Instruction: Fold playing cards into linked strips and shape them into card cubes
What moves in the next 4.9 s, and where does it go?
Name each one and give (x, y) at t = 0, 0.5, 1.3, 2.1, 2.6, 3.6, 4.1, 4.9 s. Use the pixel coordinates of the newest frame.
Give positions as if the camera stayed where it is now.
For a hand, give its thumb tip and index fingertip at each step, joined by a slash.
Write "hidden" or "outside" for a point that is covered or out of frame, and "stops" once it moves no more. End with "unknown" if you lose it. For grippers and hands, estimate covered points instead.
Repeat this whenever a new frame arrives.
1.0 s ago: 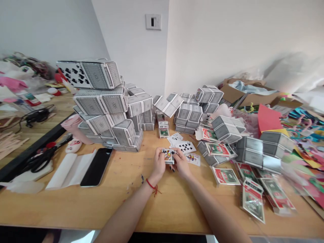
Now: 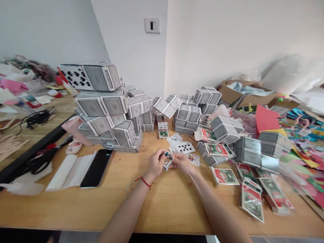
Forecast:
left hand: (166, 155)/(168, 153) (166, 152)/(167, 155) (166, 155)/(167, 156) (164, 152)/(163, 147) (161, 154)/(165, 147) (160, 154)/(160, 156) (157, 152)/(161, 150) (171, 164)/(173, 149)
right hand: (171, 158)/(170, 161) (169, 157)/(168, 160) (169, 156)/(167, 160) (170, 155)/(170, 156) (171, 155)/(169, 156) (170, 155)/(169, 155) (172, 156)/(169, 151) (175, 156)/(173, 147)

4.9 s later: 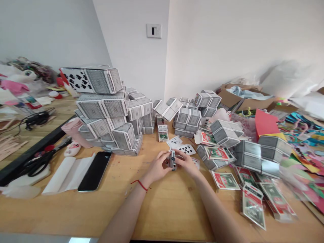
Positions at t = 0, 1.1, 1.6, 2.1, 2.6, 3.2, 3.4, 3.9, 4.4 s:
left hand: (171, 167)/(173, 152) (168, 164)/(171, 151) (171, 166)/(173, 153) (168, 158)/(171, 151) (170, 164)/(170, 152) (170, 166)/(169, 151) (170, 167)/(169, 151) (167, 165)/(168, 151) (166, 164)/(168, 152)
right hand: (175, 159)/(173, 150) (172, 160)/(171, 152) (171, 161)/(172, 154) (172, 163)/(176, 149) (172, 161)/(174, 148) (172, 165)/(171, 149) (172, 165)/(170, 150) (173, 157)/(171, 148) (172, 157)/(170, 160)

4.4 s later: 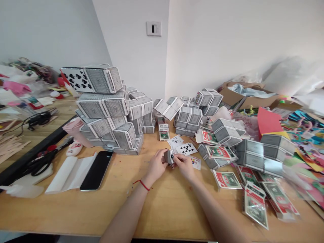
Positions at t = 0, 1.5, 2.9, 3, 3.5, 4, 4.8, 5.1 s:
folded face-card piece with grey back: (169, 158) (172, 162) (162, 151) stops
nine of spades playing card: (187, 148) (187, 148) (187, 148) (187, 148) (187, 148) (187, 148) (171, 152) (172, 150)
black spades playing card: hidden hidden (179, 153) (174, 154) (166, 150) (166, 150) (166, 152) (169, 151)
left hand: (167, 164)/(169, 151) (170, 159)/(170, 161) (162, 152)/(165, 156) (164, 154)/(168, 157) (163, 154)/(162, 155) (163, 154)/(161, 155) (170, 158)/(169, 149) (171, 159)/(168, 148)
right hand: (173, 156)/(171, 160) (176, 155)/(174, 164) (186, 154)/(181, 152) (182, 157)/(176, 156) (186, 155)/(185, 147) (187, 154)/(183, 154) (176, 161)/(170, 154) (178, 156)/(177, 152)

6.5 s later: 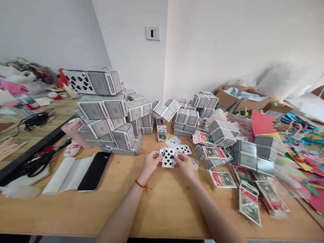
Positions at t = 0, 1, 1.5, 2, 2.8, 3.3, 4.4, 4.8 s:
right hand: (173, 157)/(173, 156) (173, 157)/(174, 157) (174, 157)/(177, 158) (173, 159)/(176, 161) (172, 159)/(176, 161) (172, 158)/(170, 157) (173, 161)/(172, 158) (173, 159)/(177, 161)

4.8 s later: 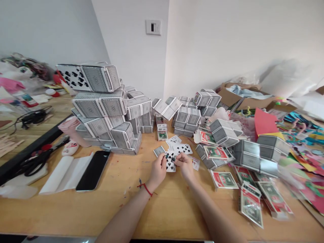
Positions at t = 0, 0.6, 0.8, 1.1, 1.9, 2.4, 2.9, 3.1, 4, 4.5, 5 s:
nine of spades playing card: (170, 162) (170, 160) (169, 160) (169, 160) (170, 161) (169, 163) (169, 165) (168, 165) (166, 166) (166, 164) (167, 153)
left hand: (165, 159)/(168, 160) (164, 156)/(163, 153) (163, 156)/(163, 152) (163, 156)/(163, 150) (164, 156)/(164, 152) (163, 158)/(164, 156) (166, 158)/(165, 156) (166, 158)/(166, 152) (165, 159)/(166, 161) (165, 158)/(165, 162) (164, 155)/(163, 151)
right hand: (173, 159)/(178, 161) (175, 157)/(174, 152) (174, 157)/(173, 151) (174, 157)/(173, 151) (174, 157)/(174, 154) (173, 159)/(172, 159) (174, 157)/(174, 159) (171, 157)/(171, 159) (169, 161)/(171, 164) (168, 161)/(170, 165) (174, 156)/(174, 155)

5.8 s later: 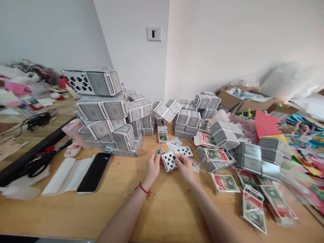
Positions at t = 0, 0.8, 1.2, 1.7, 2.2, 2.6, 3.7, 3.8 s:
nine of spades playing card: (169, 161) (167, 163) (165, 167) (166, 166) (166, 167) (164, 167) (167, 163) (166, 163)
black spades playing card: (169, 161) (167, 163) (165, 167) (166, 166) (166, 167) (164, 167) (167, 163) (166, 163)
left hand: (161, 155)/(164, 155) (162, 159)/(165, 156) (160, 161)/(164, 162) (161, 155)/(163, 157) (168, 159)/(168, 159) (164, 158)/(165, 161) (163, 158)/(167, 153) (162, 157)/(164, 153)
right hand: (175, 158)/(174, 159) (171, 160)/(170, 158) (171, 163)/(171, 162) (170, 162)/(166, 164) (168, 163)/(165, 161) (166, 165)/(163, 163) (170, 163)/(169, 158) (170, 164)/(169, 161)

